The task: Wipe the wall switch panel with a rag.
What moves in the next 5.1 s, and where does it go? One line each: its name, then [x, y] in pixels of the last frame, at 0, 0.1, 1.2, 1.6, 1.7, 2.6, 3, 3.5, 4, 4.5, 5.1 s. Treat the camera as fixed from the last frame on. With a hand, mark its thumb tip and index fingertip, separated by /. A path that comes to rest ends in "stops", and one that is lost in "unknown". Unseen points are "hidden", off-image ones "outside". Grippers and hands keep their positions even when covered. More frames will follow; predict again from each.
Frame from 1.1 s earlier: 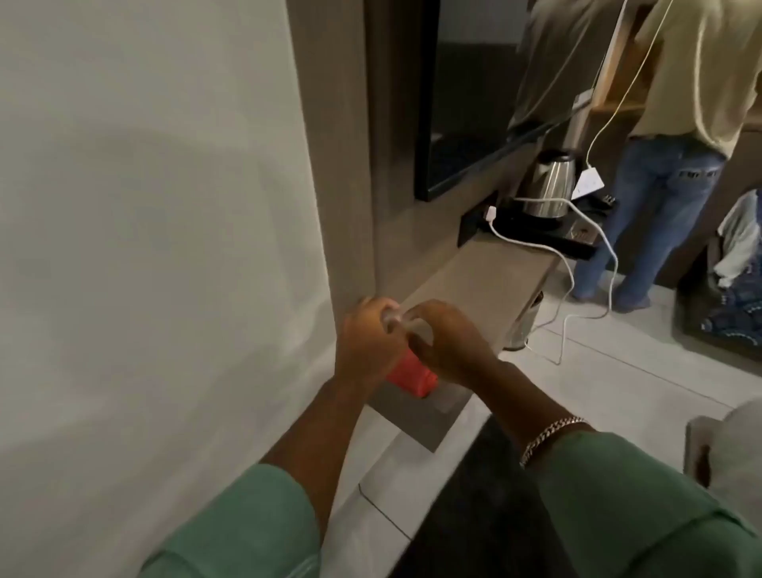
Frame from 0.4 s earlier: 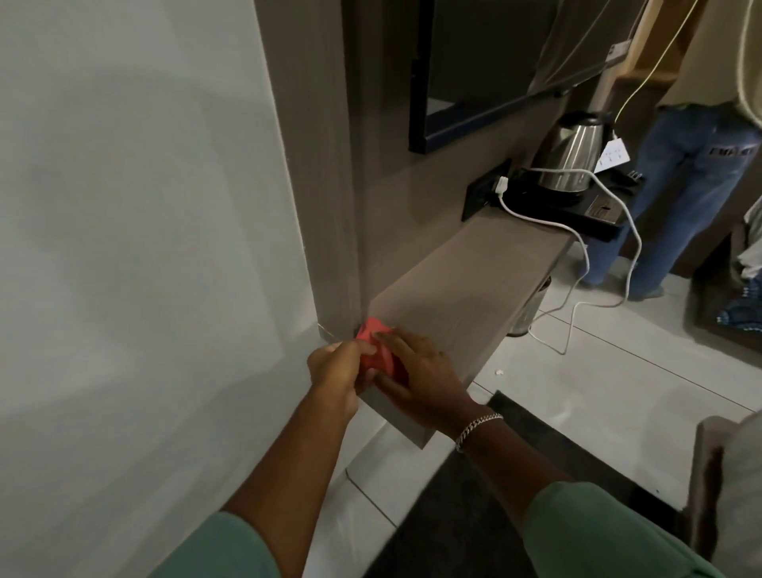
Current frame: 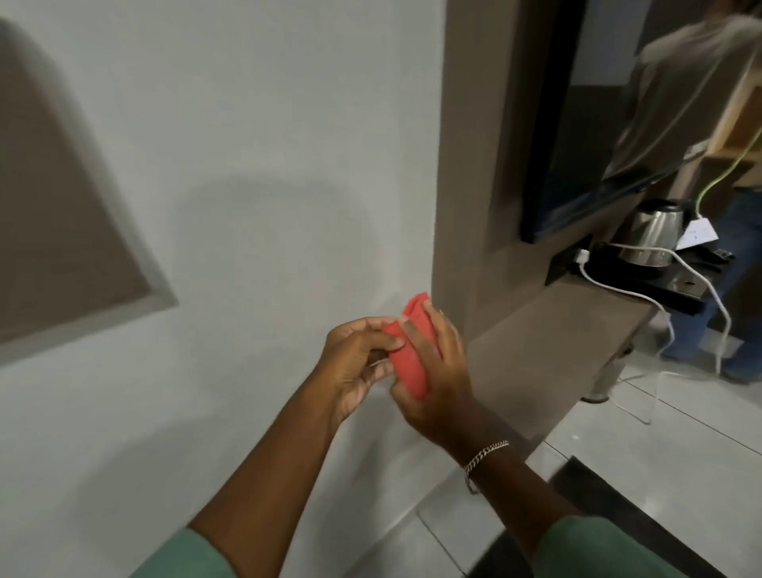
red folded rag: [412, 344] [358, 326] hidden outside outside outside outside outside hidden hidden hidden
left hand: [396, 345]/[400, 325] [342, 325]/[346, 298] unknown
right hand: [396, 373]/[400, 314] [357, 357]/[358, 292] outside outside outside outside outside outside outside outside outside

